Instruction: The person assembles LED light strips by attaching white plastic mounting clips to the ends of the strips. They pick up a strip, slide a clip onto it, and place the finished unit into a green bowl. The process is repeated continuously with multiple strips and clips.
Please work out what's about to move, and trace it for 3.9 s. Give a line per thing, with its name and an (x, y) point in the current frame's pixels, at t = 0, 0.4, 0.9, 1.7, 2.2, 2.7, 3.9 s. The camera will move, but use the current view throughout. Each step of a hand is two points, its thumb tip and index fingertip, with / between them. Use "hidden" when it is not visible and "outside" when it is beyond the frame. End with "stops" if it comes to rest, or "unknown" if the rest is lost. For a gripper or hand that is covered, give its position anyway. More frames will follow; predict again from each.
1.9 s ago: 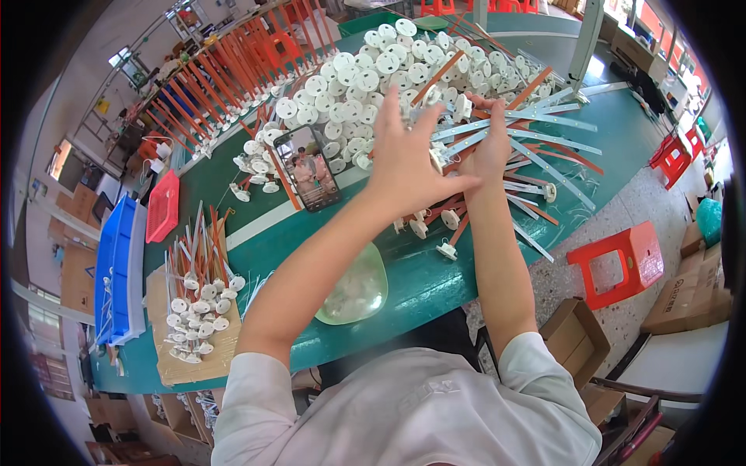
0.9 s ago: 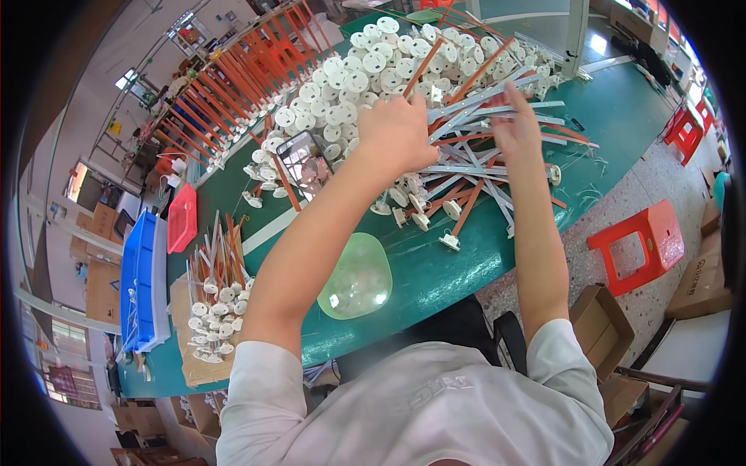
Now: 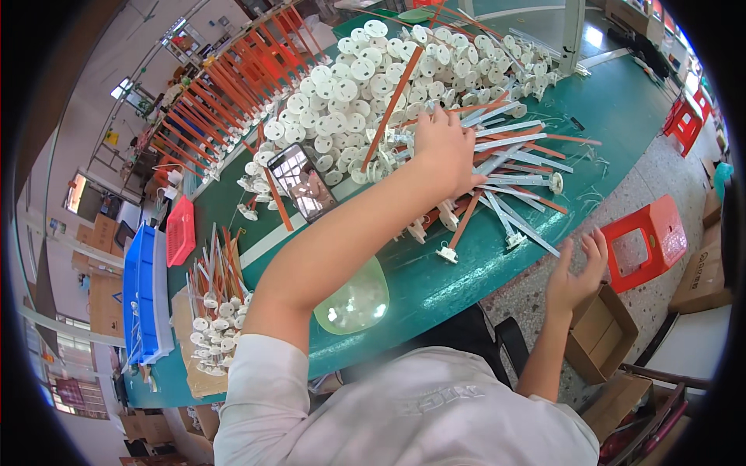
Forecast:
bundle of LED strips with white bases: (480, 137) (473, 127) (456, 148) stops
left hand: (476, 176)/(465, 127) (463, 181)/(464, 133) (461, 315)/(490, 292) (503, 217)/(539, 190) (513, 224)/(535, 194) (503, 251)/(513, 218) (486, 251)/(489, 220)
right hand: (573, 241)/(585, 235) (576, 258)/(584, 254) (607, 277)/(609, 273) unknown

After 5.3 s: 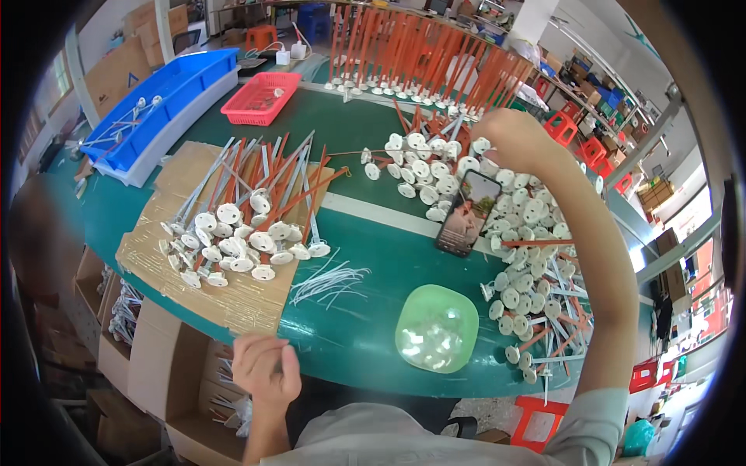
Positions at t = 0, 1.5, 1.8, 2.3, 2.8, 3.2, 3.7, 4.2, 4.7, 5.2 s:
LED strip with round white base: (542, 242) (542, 242) (542, 242) (542, 242) (583, 244) (518, 333) (431, 293) (388, 280) (335, 262) (318, 238)
left hand: (293, 349)/(286, 355) (339, 330)/(339, 319) (388, 347)/(395, 338) (364, 344)/(367, 337) (370, 339)/(373, 333) (438, 368)/(442, 341) (414, 360)/(441, 359) (390, 368)/(413, 365) (365, 345)/(383, 331) (404, 359)/(398, 330)
right hand: (494, 152)/(480, 141) (541, 363)/(546, 357) (559, 348)/(573, 348) (570, 329)/(588, 332) (612, 244)/(604, 241) (571, 323)/(558, 305) (421, 392)/(425, 383) (409, 392)/(415, 377) (433, 346)/(437, 331) (437, 346)/(439, 335)

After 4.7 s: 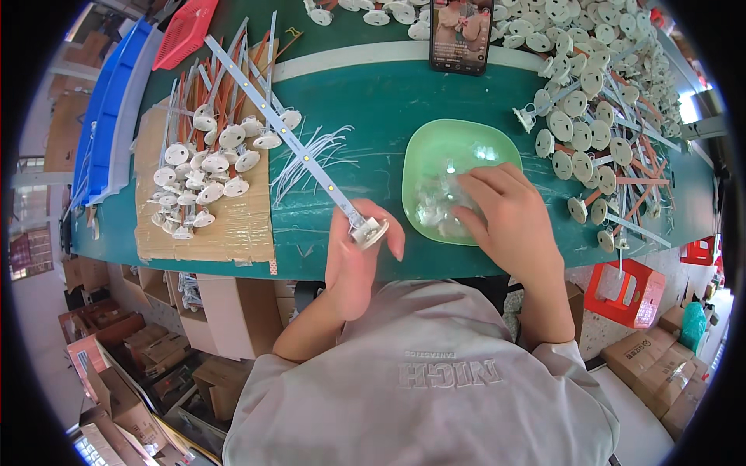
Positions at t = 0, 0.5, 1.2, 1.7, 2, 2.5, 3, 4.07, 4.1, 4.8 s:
LED strip with round white base: (291, 140) (262, 123) (257, 122) (327, 88) (320, 95) (331, 86) (362, 92) (310, 187) (309, 181) (287, 202)
small clear plastic tab: hidden hidden (462, 187) (463, 190) (457, 186) (465, 207) (463, 230) hidden hidden hidden
left hand: (342, 244)/(381, 208) (423, 239)/(397, 203) (414, 224)/(386, 205) (444, 198)/(422, 180) (450, 193)/(423, 190) (454, 207)/(422, 198) (450, 229)/(425, 217) (406, 253)/(453, 200) (405, 252)/(454, 202) (369, 261)/(425, 210)
right hand: (466, 208)/(466, 187) (470, 209)/(468, 194) (469, 190)/(468, 185) (478, 189)/(484, 181) (460, 205)/(466, 189) (474, 206)/(475, 186) (477, 230)/(477, 225) (441, 249)/(446, 248) (439, 248)/(445, 246) (424, 257)/(424, 252)

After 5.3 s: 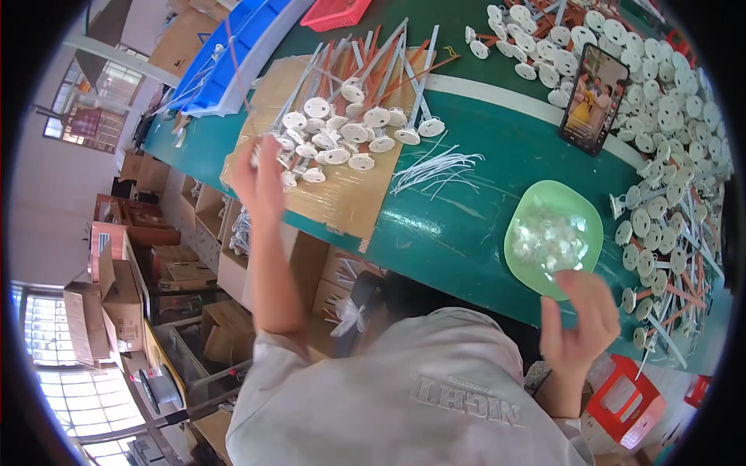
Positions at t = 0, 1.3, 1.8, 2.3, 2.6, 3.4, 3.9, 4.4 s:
LED strip with round white base: (242, 87) (361, 57) hidden hidden hidden hidden hidden hidden
LED strip with round white base: hidden (622, 200) (622, 200) (633, 195) (629, 223) (489, 160) (491, 172) (489, 172)
left hand: (265, 136)/(277, 148) (327, 75)/(322, 74) (296, 97)/(299, 93) (442, 272)/(450, 270) (513, 269)/(539, 253) (487, 292)/(523, 268) (472, 315)/(506, 278) (474, 311)/(510, 276)
right hand: (533, 302)/(557, 276) (542, 363)/(552, 364) (680, 311)/(686, 307) (617, 209)/(626, 194) (569, 254)/(589, 237) (520, 295)/(528, 286) (509, 312)/(515, 300) (503, 314)/(507, 298)

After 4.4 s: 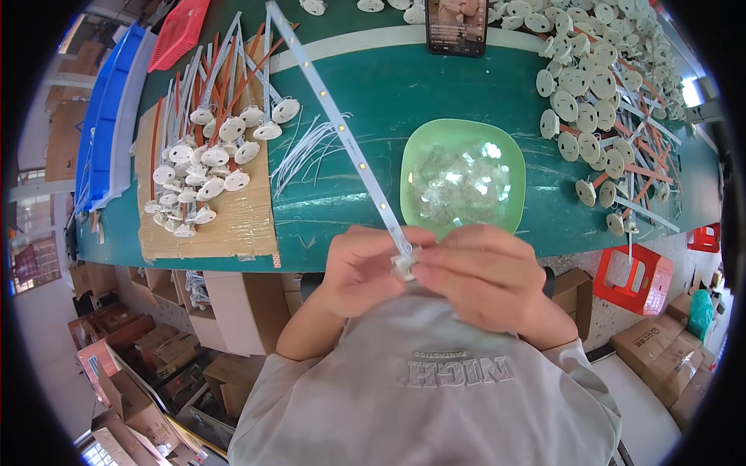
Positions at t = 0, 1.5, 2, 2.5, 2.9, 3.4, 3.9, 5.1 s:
LED strip with round white base: (346, 134) (294, 119) (357, 101) (358, 114) (358, 126) (307, 235) (305, 241) (160, 134)
small clear plastic tab: hidden (457, 212) (446, 236) (451, 246) (456, 257) (461, 260) (441, 259) hidden
left hand: (402, 286)/(425, 233) (392, 228)/(413, 157) (407, 248)/(463, 160) (379, 248)/(444, 161) (355, 278)/(442, 195) (439, 303)/(434, 204) (425, 294)/(414, 220) (164, 149)/(147, 150)
right hand: (436, 277)/(426, 263) (461, 214)/(469, 210) (452, 227)/(465, 224) (447, 247)/(452, 236) (455, 270)/(455, 255) (472, 262)/(482, 257) (456, 262)/(459, 255) (600, 83)/(610, 72)

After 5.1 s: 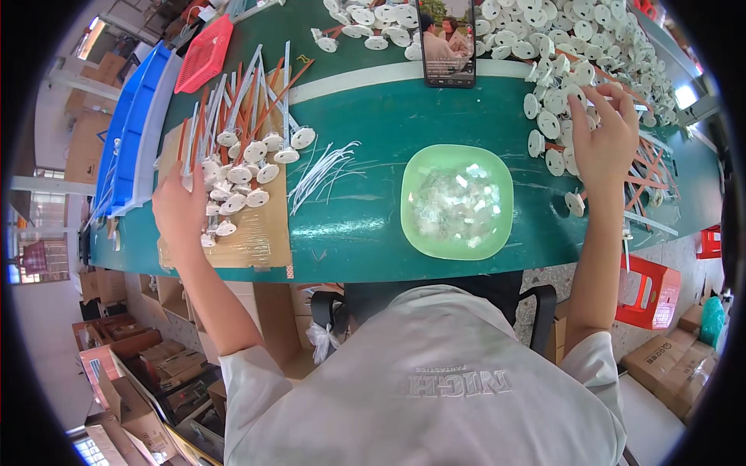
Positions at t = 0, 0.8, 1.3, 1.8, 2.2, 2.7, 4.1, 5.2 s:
LED strip with round white base: hidden (373, 149) (332, 175) (318, 190) (304, 179) (299, 186) (328, 148) (330, 164)
left hand: (193, 166)/(176, 165) (378, 303)/(410, 256) (388, 297)/(416, 251) (398, 276)/(408, 232) (410, 269)/(418, 221) (400, 254)/(401, 206) (435, 218)/(436, 164) (414, 250)/(435, 177)
right hand: (577, 99)/(586, 87) (413, 296)/(404, 290) (429, 288)/(419, 273) (442, 244)/(441, 220) (470, 215)/(469, 204) (465, 215)/(466, 206) (450, 219)/(455, 209) (437, 239)/(434, 223)

